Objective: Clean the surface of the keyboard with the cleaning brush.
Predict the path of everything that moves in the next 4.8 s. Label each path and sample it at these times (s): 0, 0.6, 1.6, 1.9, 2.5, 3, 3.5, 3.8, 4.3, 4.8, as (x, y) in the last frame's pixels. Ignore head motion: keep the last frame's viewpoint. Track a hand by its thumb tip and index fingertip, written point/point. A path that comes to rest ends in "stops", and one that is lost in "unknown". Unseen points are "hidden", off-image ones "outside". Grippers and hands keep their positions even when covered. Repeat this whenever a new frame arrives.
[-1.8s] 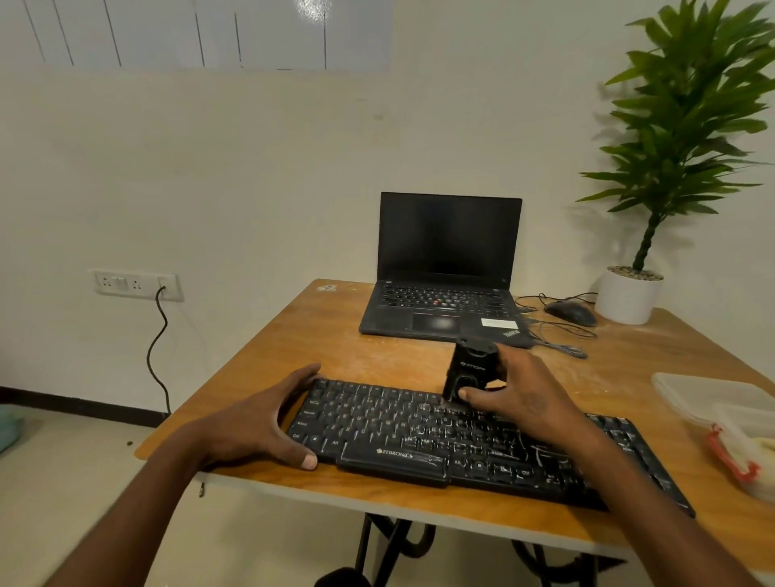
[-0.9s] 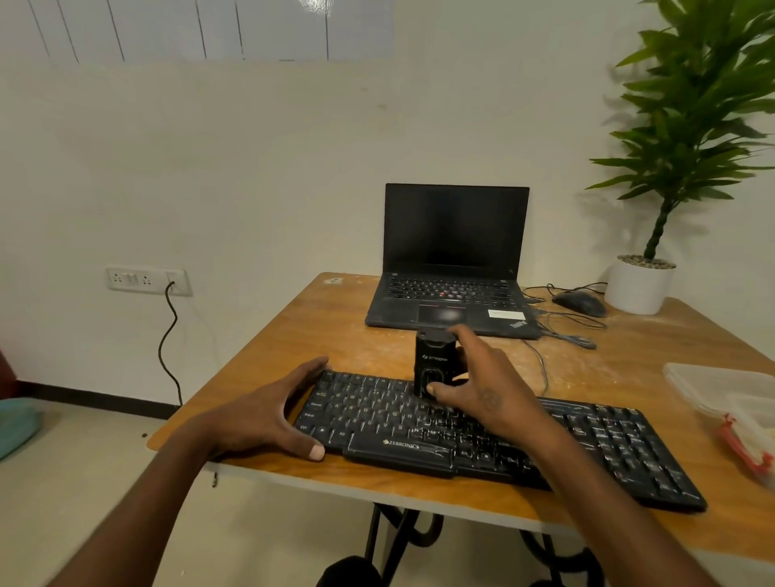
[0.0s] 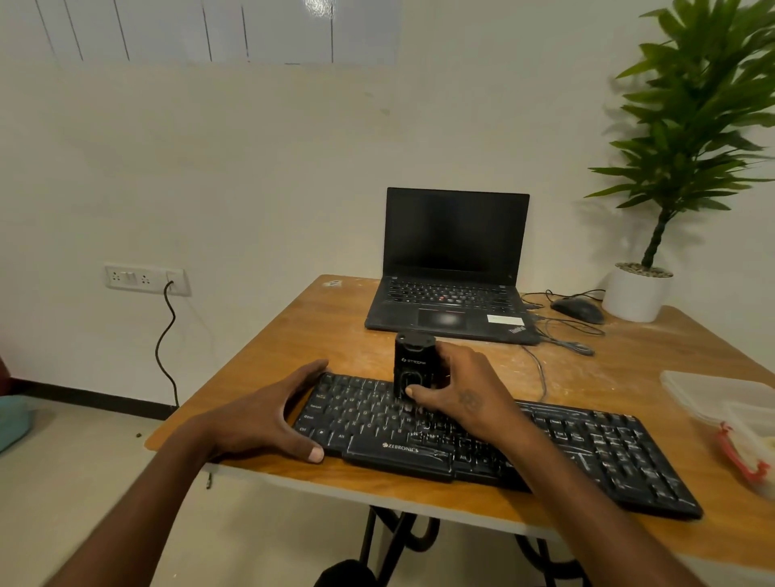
black cleaning brush: (415, 368) (453, 370) (414, 377) (470, 388) (463, 392) (468, 403) (438, 410) (425, 414) (476, 411) (500, 406)
left hand: (317, 457)/(329, 362) (317, 457)/(329, 362) (317, 457)/(329, 363) (317, 458)/(329, 364) (321, 454)/(332, 362) (335, 461)/(337, 360) stops
right hand: (409, 389)/(411, 352) (443, 399)/(444, 361) (408, 400)/(408, 362) (462, 415)/(462, 374) (452, 417)/(455, 376) (456, 431)/(459, 388) (428, 440)/(431, 393) (416, 440)/(417, 392) (466, 438)/(468, 387) (488, 432)/(493, 383)

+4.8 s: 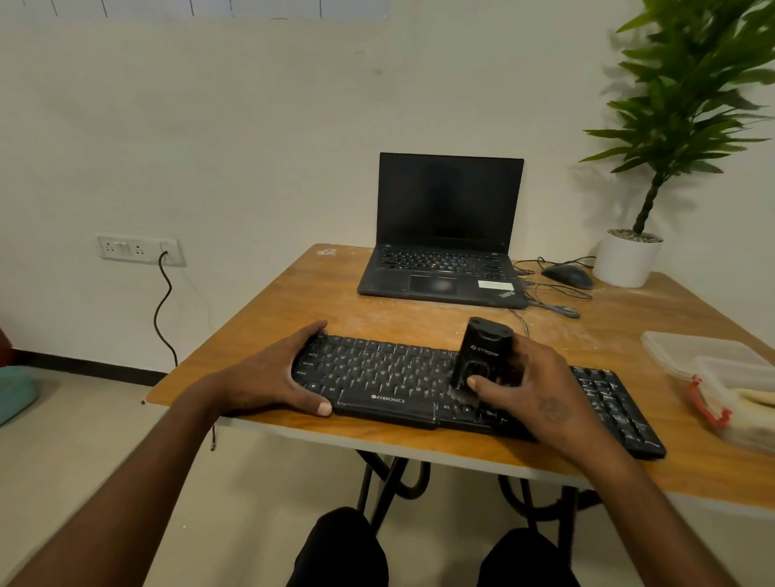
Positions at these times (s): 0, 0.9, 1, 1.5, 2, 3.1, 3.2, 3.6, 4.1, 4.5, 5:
black cleaning brush: (482, 358) (450, 362) (450, 363) (467, 369) (489, 365) (458, 341) (439, 336) (452, 336) (441, 324) (409, 315) (416, 313)
right hand: (470, 382)/(476, 337) (443, 389)/(444, 342) (444, 389)/(445, 342) (458, 397)/(465, 352) (480, 393)/(490, 346) (454, 360)/(467, 324) (437, 362)/(448, 323) (445, 348)/(458, 319) (434, 339)/(444, 299) (407, 330)/(416, 293) (411, 327)/(418, 288)

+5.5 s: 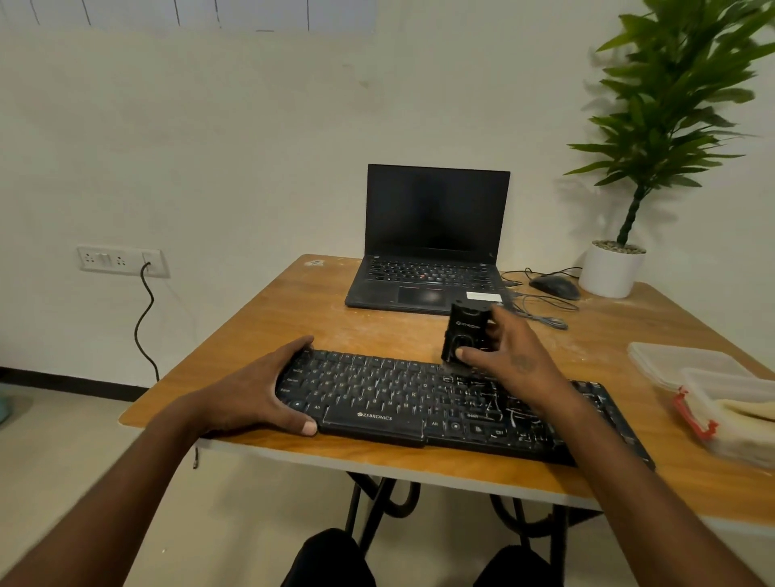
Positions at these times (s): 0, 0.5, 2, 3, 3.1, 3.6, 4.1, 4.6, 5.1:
black cleaning brush: (466, 336) (495, 342) (447, 346) (512, 368) (507, 367) (512, 376) (472, 378) (461, 380) (484, 390)
right hand: (459, 350)/(465, 311) (486, 356)/(493, 309) (443, 364)/(446, 324) (504, 388)/(506, 343) (499, 388)/(503, 342) (504, 399)/(510, 351) (464, 401)/(468, 356) (453, 403)/(457, 358) (475, 416)/(481, 368)

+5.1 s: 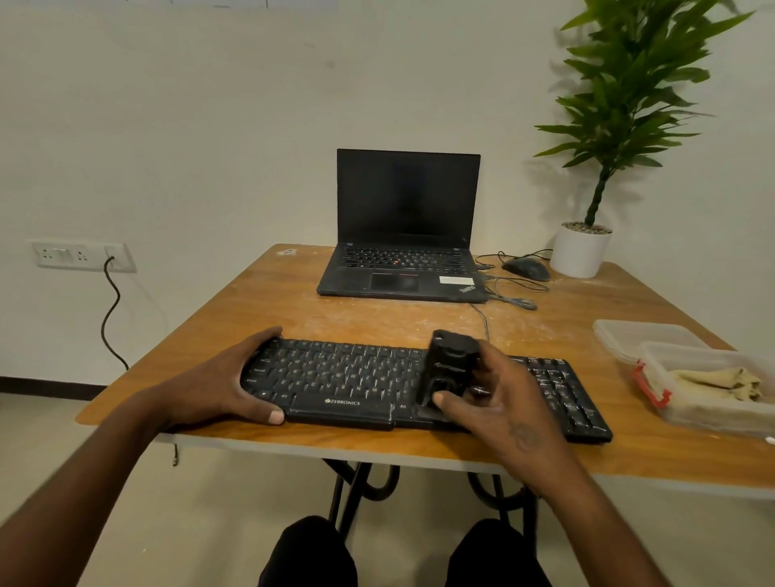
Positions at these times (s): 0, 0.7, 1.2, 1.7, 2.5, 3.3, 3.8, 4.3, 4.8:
black cleaning brush: (447, 370) (448, 374) (523, 371) (451, 360) (478, 358) (416, 334) (443, 328) (498, 327) (474, 323)
right hand: (439, 397)/(443, 349) (441, 398)/(446, 356) (508, 395)/(521, 349) (445, 386)/(448, 341) (466, 380)/(477, 346) (408, 353)/(418, 319) (435, 346)/(445, 312) (491, 345)/(500, 306) (470, 341)/(475, 299)

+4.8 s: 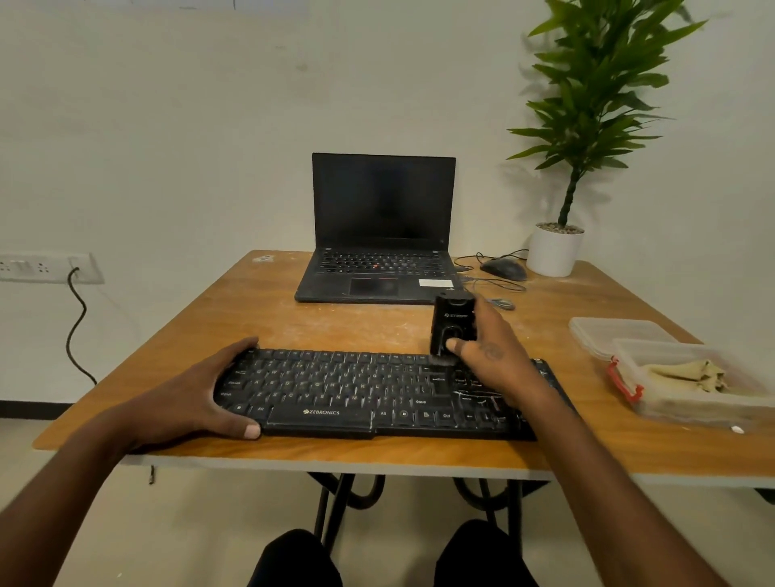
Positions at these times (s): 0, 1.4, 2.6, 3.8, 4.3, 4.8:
black cleaning brush: (453, 326) (500, 341) (516, 361) (527, 378) (534, 382) (487, 385)
right hand: (449, 345)/(453, 302) (494, 360)/(497, 317) (510, 382)/(513, 339) (517, 401)/(522, 353) (524, 407)/(532, 358) (482, 412)/(483, 364)

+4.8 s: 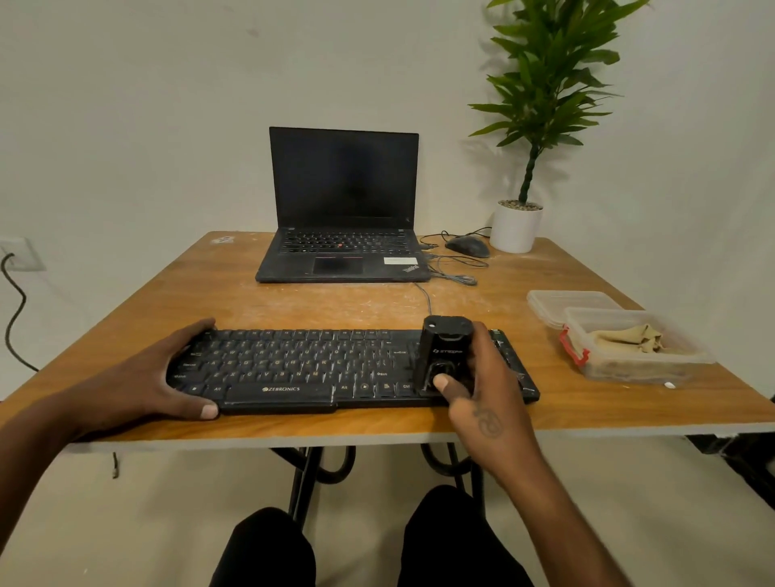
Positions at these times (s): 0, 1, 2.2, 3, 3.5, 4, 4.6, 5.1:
black cleaning brush: (443, 355) (514, 344) (473, 331) (519, 317) (511, 308) (501, 304) (500, 298) (513, 304)
right hand: (439, 381)/(438, 333) (509, 363)/(516, 320) (472, 351)/(470, 305) (514, 335)/(522, 293) (505, 325)/(512, 288) (499, 321)/(502, 281) (495, 314)/(504, 276) (506, 318)/(515, 282)

